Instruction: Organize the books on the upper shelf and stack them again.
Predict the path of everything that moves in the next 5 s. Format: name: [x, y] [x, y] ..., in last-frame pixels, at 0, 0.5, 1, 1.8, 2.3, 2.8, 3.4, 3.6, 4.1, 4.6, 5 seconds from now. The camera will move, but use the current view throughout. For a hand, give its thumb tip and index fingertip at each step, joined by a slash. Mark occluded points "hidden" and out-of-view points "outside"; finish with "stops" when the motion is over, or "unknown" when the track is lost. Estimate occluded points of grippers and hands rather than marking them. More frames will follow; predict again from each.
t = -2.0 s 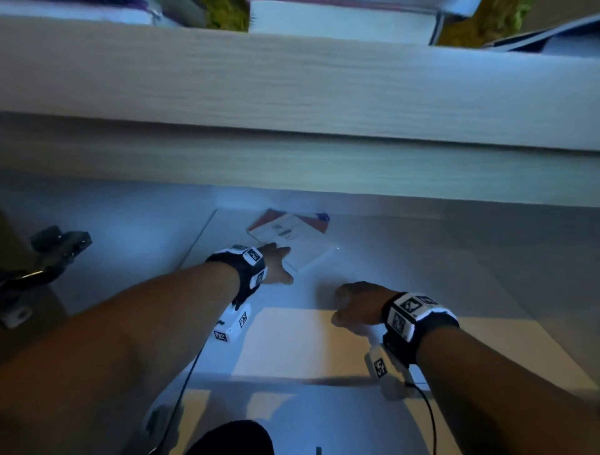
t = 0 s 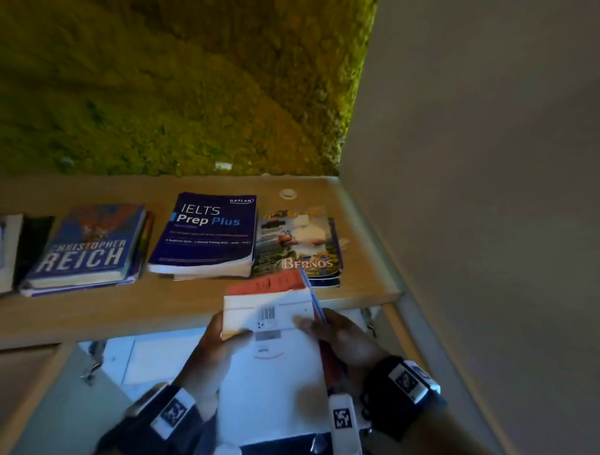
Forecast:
white paper booklet with cartoon pictures: [272, 366] [298, 227] [302, 240] [297, 214] [285, 214] [286, 169] [274, 193] [267, 187] stops
red-orange notebook: [274, 283] [325, 182] [314, 204] [298, 219] [301, 222] [303, 226] [298, 236] [298, 236] [296, 243] [293, 195] [286, 183]
left hand: [260, 333]/[255, 308] [270, 242]/[272, 218] [288, 254]/[289, 229] [278, 181]/[281, 194] [260, 170]/[262, 178] [271, 175]/[271, 168] [270, 187]/[259, 177] [293, 213]/[295, 208] [285, 215]/[287, 215] [275, 185]/[276, 177] [265, 182]/[272, 185]
right hand: [300, 323]/[293, 319] [334, 211]/[326, 209] [323, 223]/[327, 234] [317, 238]/[318, 232] [309, 203]/[302, 200] [316, 196]/[312, 203] [293, 247]/[300, 232] [292, 247]/[300, 232] [304, 233]/[310, 223] [331, 200]/[339, 208] [298, 185]/[297, 183]

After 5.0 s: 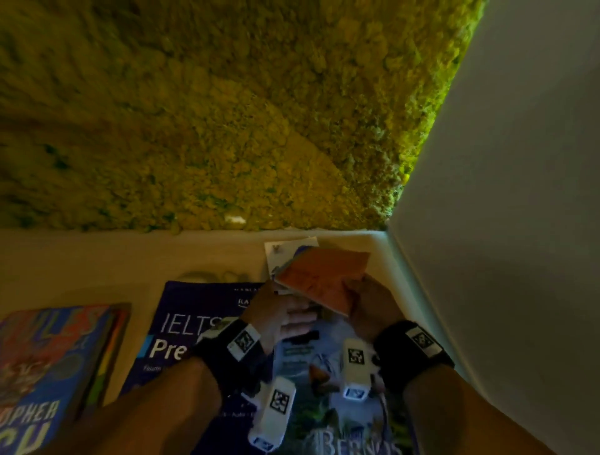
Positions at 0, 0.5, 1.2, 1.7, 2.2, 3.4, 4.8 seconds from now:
red-orange notebook: [323, 275] [304, 263] stops
purple IELTS Prep Plus book: [192, 352] [228, 376] [218, 388] [243, 378] [250, 373] [297, 371] outside
purple IELTS practice tests book: hidden [252, 289] [219, 292] [156, 354] [160, 353] [223, 405] hidden
yellow Strange Angels book: hidden hidden hidden hidden hidden [201, 375] [127, 322]
left hand: [293, 285]/[303, 287] [240, 313]/[231, 297] [186, 359]/[181, 323] [174, 345]/[171, 326] [191, 343]/[195, 320] [206, 360]/[191, 375] [92, 289]/[110, 305]
right hand: [342, 280]/[338, 269] [315, 257]/[320, 262] [261, 352]/[255, 339] [285, 345]/[280, 333] [287, 335]/[283, 323] [330, 340]/[321, 333] [248, 331]/[250, 327]

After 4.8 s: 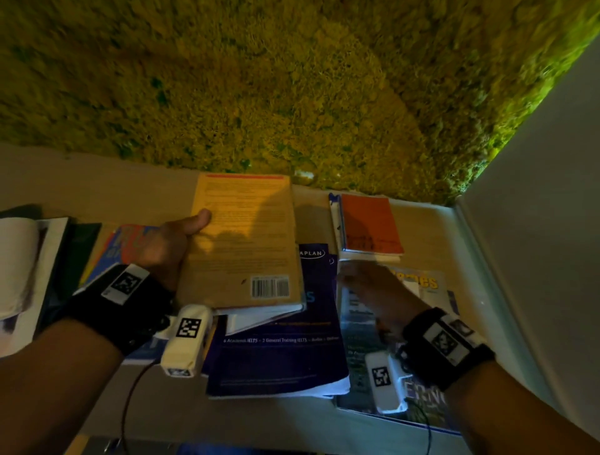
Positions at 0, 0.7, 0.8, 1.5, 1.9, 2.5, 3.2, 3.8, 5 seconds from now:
yellow Strange Angels book: [244, 241] [281, 265] [287, 272] [267, 310] [272, 303] [279, 305] [245, 356] stops
blue Christopher Reich book: [120, 253] [120, 253] [120, 253] [120, 253] [120, 253] [120, 253] [107, 297] [182, 234] [279, 286]
rainbow LGBTQ+ History book: [204, 265] [204, 265] [204, 265] [204, 265] [204, 265] [204, 265] [204, 265] [204, 265] [146, 294]
left hand: [214, 208]/[227, 225] [254, 244]/[282, 249] [217, 232]/[268, 247] [249, 292]/[237, 272] [255, 281]/[246, 264] [261, 304]/[261, 265] [108, 292]/[97, 292] [145, 244]/[148, 230] [127, 291]/[104, 267]
right hand: [333, 271]/[330, 270] [303, 260]/[302, 246] [304, 270]/[322, 231] [297, 301]/[301, 286] [302, 304]/[302, 285] [303, 309]/[320, 271] [143, 327]/[154, 293] [209, 262]/[227, 219] [257, 314]/[270, 266]

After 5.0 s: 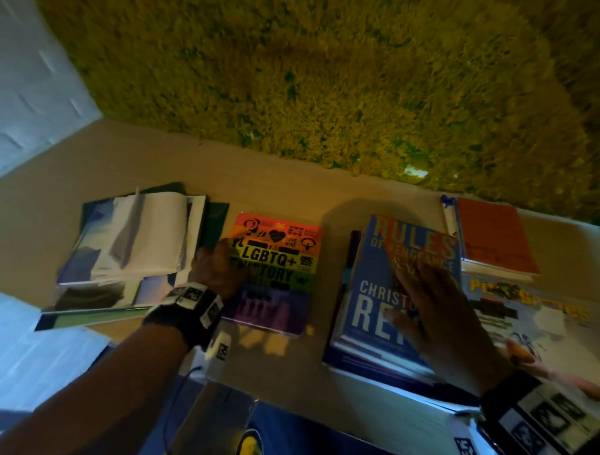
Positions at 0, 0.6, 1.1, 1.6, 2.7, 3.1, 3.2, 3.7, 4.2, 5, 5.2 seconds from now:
yellow Strange Angels book: [375, 355] [375, 355] [375, 355] [375, 355] [389, 361] [315, 326] [276, 313] [257, 318] [284, 298] [273, 301] [278, 310]
blue Christopher Reich book: [398, 286] [398, 286] [398, 286] [398, 286] [403, 289] [321, 246] [291, 238] [267, 254] [280, 219] [274, 243] [275, 244]
rainbow LGBTQ+ History book: [270, 272] [285, 274] [275, 261] [299, 217] [271, 269] [271, 269] [271, 269] [271, 269] [287, 307] [275, 314] [278, 320]
left hand: [257, 267]/[237, 242] [265, 277]/[237, 252] [246, 245]/[250, 236] [259, 205]/[261, 198] [404, 279]/[390, 260] [299, 256]/[298, 240] [271, 241]/[268, 223] [248, 258]/[244, 239] [257, 230]/[266, 222] [245, 229]/[254, 244] [238, 230]/[258, 242]
right hand: [394, 312]/[401, 265] [393, 311]/[401, 262] [393, 310]/[403, 262] [446, 274]/[452, 250] [428, 290]/[419, 288] [343, 241]/[339, 236] [306, 235]/[308, 231] [269, 256]/[279, 247] [299, 225]/[318, 201] [286, 229]/[297, 227] [294, 230]/[304, 224]

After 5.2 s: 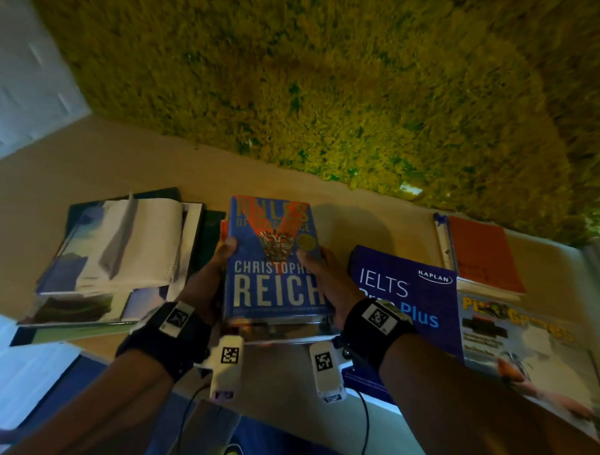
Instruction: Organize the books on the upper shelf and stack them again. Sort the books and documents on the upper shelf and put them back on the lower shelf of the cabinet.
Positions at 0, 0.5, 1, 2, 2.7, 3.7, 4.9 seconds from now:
yellow Strange Angels book: [279, 327] [349, 309] [415, 381] [413, 373] [416, 377] [423, 380] hidden
blue Christopher Reich book: [275, 258] [340, 213] [407, 296] [402, 290] [405, 296] [390, 289] [419, 287]
rainbow LGBTQ+ History book: [279, 339] [346, 317] [411, 393] [414, 382] [411, 385] [356, 270] [356, 270]
left hand: [240, 244]/[258, 255] [303, 205]/[327, 216] [399, 274]/[391, 288] [392, 369]/[385, 298] [407, 368]/[386, 315] [402, 363]/[373, 324] [119, 266]/[105, 246]
right hand: [298, 246]/[306, 239] [377, 217]/[387, 192] [463, 295]/[452, 281] [469, 306]/[442, 298] [463, 312]/[451, 296] [463, 261]/[456, 269] [154, 261]/[154, 266]

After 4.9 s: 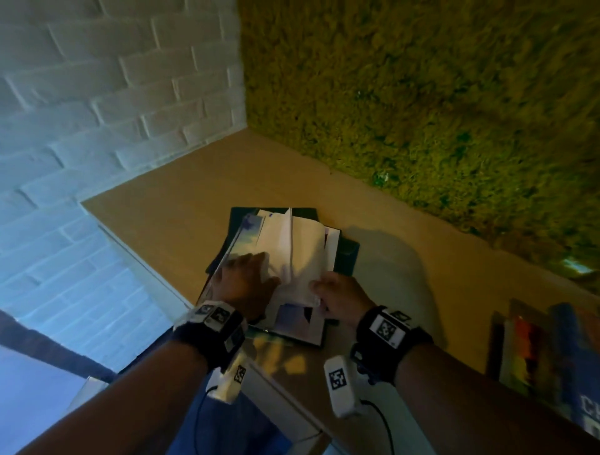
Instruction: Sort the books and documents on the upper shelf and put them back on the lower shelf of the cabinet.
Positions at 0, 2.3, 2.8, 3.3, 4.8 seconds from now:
light blue notebook with lined pages: [289, 258] [583, 418] [492, 326] [450, 276] outside
left hand: [278, 278]/[264, 254] [490, 330]/[482, 284] unknown

